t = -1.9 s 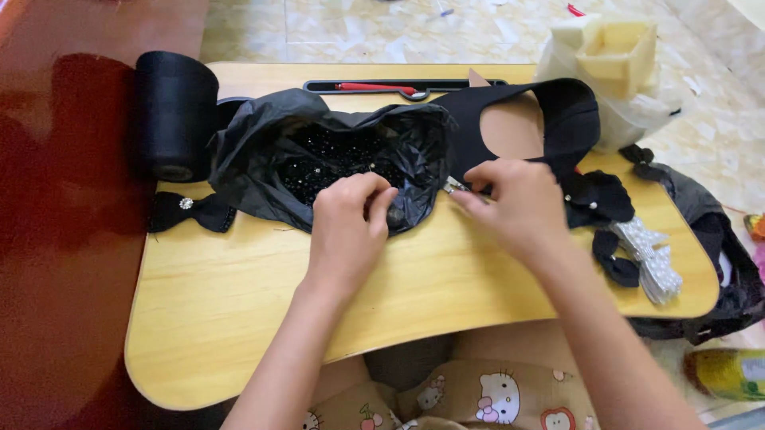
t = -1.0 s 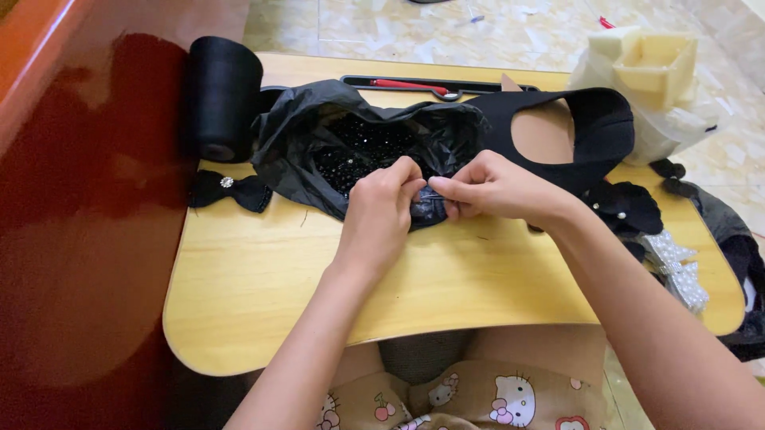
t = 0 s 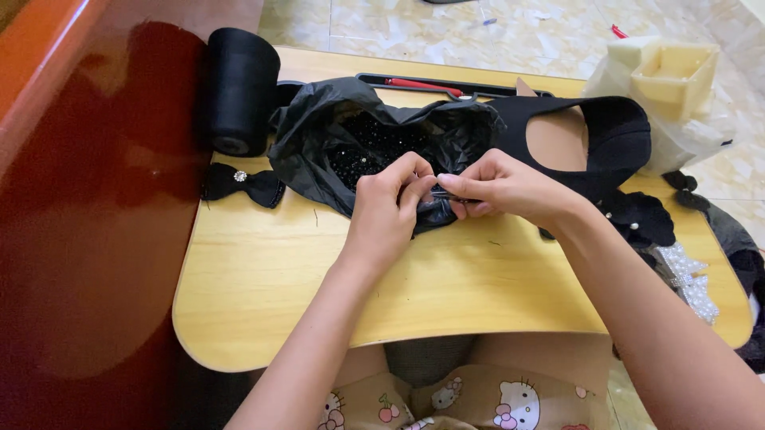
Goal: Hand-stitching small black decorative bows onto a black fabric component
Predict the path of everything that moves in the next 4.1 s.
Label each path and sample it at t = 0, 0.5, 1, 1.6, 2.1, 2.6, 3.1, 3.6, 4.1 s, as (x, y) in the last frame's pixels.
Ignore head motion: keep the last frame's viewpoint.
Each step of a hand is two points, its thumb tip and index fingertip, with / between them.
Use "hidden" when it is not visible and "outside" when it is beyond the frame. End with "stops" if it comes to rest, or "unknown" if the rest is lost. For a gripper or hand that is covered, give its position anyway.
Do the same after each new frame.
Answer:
black thread snips: (447, 196) (445, 192) (452, 161) (507, 185) hidden hidden hidden hidden hidden
left hand: (433, 175)/(432, 187) (427, 171)/(428, 182) (425, 167)/(426, 178) (443, 152)/(434, 161) (384, 85)/(381, 95) (381, 95)/(380, 107) (419, 113)/(422, 109) (420, 113)/(410, 122) (356, 59)/(359, 80)
right hand: (439, 185)/(461, 222) (432, 176)/(446, 217) (451, 144)/(457, 191) (515, 102)/(504, 94) (423, 93)/(415, 109) (466, 75)/(458, 86) (422, 101)/(415, 117) (419, 102)/(414, 116) (441, 85)/(439, 108)

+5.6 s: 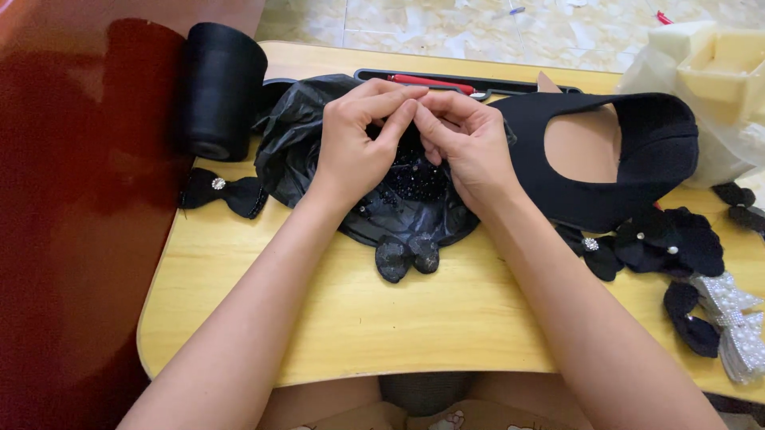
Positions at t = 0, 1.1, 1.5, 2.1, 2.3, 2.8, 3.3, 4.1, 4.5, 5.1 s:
black plastic bag of beads: (382, 165) (382, 165) (382, 165) (382, 165) (382, 165) (382, 165) (382, 165) (380, 156) (374, 163) (367, 165)
left hand: (414, 101)/(429, 90) (402, 94)/(408, 99) (400, 99)/(405, 108) (387, 83)/(392, 88) (406, 92)/(409, 94) (438, 115)/(439, 114) (432, 108)/(433, 107) (383, 85)/(388, 95) (373, 71)/(371, 87) (371, 75)/(369, 88)
right hand: (413, 107)/(411, 103) (405, 118)/(405, 115) (404, 121)/(404, 115) (408, 131)/(412, 123) (473, 156)/(471, 150) (559, 204)/(554, 201) (543, 213)/(536, 212) (539, 217)/(533, 213) (538, 214)/(534, 220) (389, 269)/(390, 243)

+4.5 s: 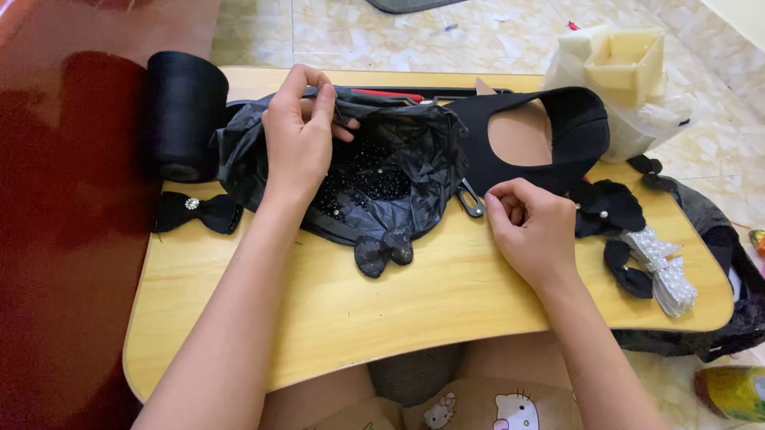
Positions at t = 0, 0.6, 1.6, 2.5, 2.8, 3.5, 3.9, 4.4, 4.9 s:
small black beaded bow: (384, 253) (382, 244) (411, 153) (373, 188) stops
black fabric shoe upper: (527, 139) (527, 139) (527, 139) (527, 139) (527, 139) (527, 139) (512, 129) (513, 136) (531, 59)
left hand: (331, 85)/(331, 99) (330, 88)/(329, 100) (334, 94)/(334, 105) (344, 96)/(344, 108) (352, 103)/(351, 114) (353, 109)/(353, 118) stops
right hand: (491, 198)/(488, 203) (368, 260)/(366, 237) (482, 126)/(402, 124) (409, 207)/(420, 150) (414, 205)/(415, 162) (612, 176)/(608, 167) (579, 137)/(569, 127) (562, 118)/(567, 139) (606, 37)/(596, 50)

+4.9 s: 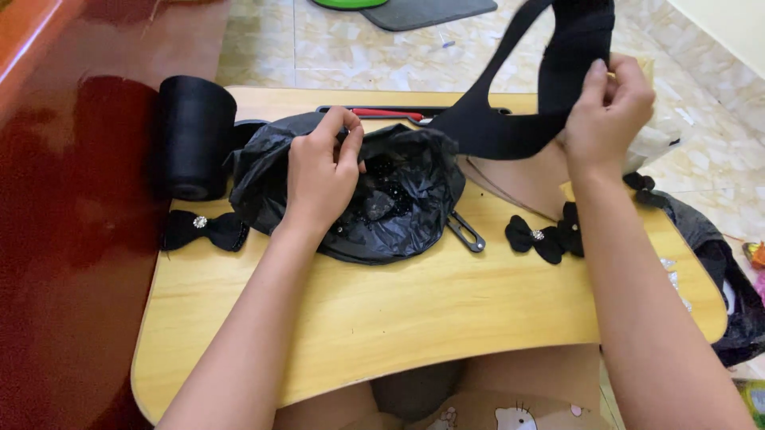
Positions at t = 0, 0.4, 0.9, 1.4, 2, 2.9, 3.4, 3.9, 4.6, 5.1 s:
black fabric shoe upper: (532, 86) (463, 116) (471, 113) stops
red needle threader: hidden (582, 199) hidden hidden hidden hidden hidden hidden hidden (405, 173)
left hand: (358, 130)/(360, 136) (357, 132)/(361, 137) (376, 138)/(383, 142) (387, 130)/(391, 130) (370, 138)/(375, 137) (386, 146)/(386, 133) (390, 148)/(386, 137) (385, 147)/(383, 138) (385, 148)/(384, 137) (392, 150)/(390, 136)
right hand: (600, 62)/(592, 73) (524, 111)/(521, 123) (579, 187)/(574, 185) (485, 111)/(486, 112) (403, 131)/(391, 135) (395, 136)/(392, 132) (384, 141)/(388, 130) (392, 135)/(387, 126) (400, 137)/(396, 139) (396, 143)/(395, 144)

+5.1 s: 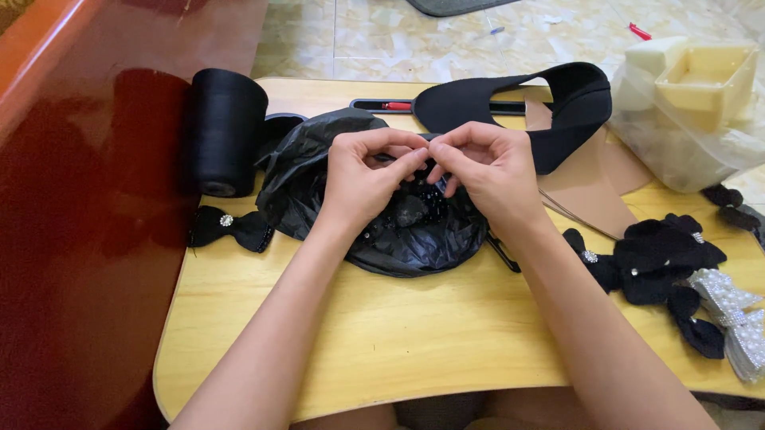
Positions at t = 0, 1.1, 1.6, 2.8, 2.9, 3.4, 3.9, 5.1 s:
sewing needle: hidden hidden hidden (606, 157) (614, 176) (616, 178) (511, 170) (360, 180)
red needle threader: (440, 179) (443, 183) (442, 182) (636, 181) (651, 193) (656, 199) hidden (376, 175)
left hand: (427, 153)/(426, 137) (428, 156)/(430, 141) (426, 161)/(427, 149) (503, 179)/(493, 184) (536, 187)/(522, 193) (524, 193)/(515, 191) (417, 191)/(416, 177) (197, 148)/(188, 136)
right hand: (432, 146)/(430, 147) (434, 147)/(431, 149) (431, 146)/(428, 143) (630, 141)/(624, 150) (645, 156)/(639, 163) (654, 158)/(650, 158) (538, 143)/(534, 143) (379, 182)/(364, 159)

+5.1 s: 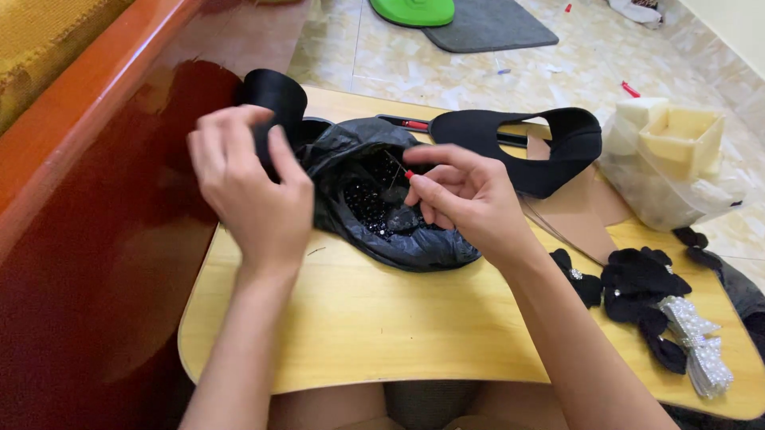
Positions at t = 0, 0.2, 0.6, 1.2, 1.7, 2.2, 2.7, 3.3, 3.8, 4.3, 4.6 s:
large black thread spool: (270, 113) (269, 120) (295, 118) (436, 138) (474, 156) (481, 168) (487, 153) (296, 96) (260, 124) (282, 154) (282, 154)
red needle threader: (410, 174) (429, 172) (468, 168) (523, 101) (549, 120) (554, 130) (568, 119) (347, 45) (314, 79) (378, 197) (401, 211)
left hand: (271, 131)/(267, 120) (304, 158)/(244, 116) (322, 135)/(262, 120) (430, 117)/(443, 134) (482, 167)/(456, 149) (440, 129)/(429, 144) (401, 123)/(374, 101) (288, 126)/(271, 141) (324, 136)/(319, 153) (309, 167)/(302, 196) (355, 228)/(366, 266)
right hand: (413, 180)/(400, 160) (420, 174)/(403, 170) (438, 178)/(431, 166) (432, 212)/(490, 94) (457, 188)/(514, 119) (452, 219)/(520, 131) (456, 205)/(531, 121) (293, 146)/(316, 50) (300, 145)/(291, 82) (352, 209)/(352, 225) (374, 236)/(367, 211)

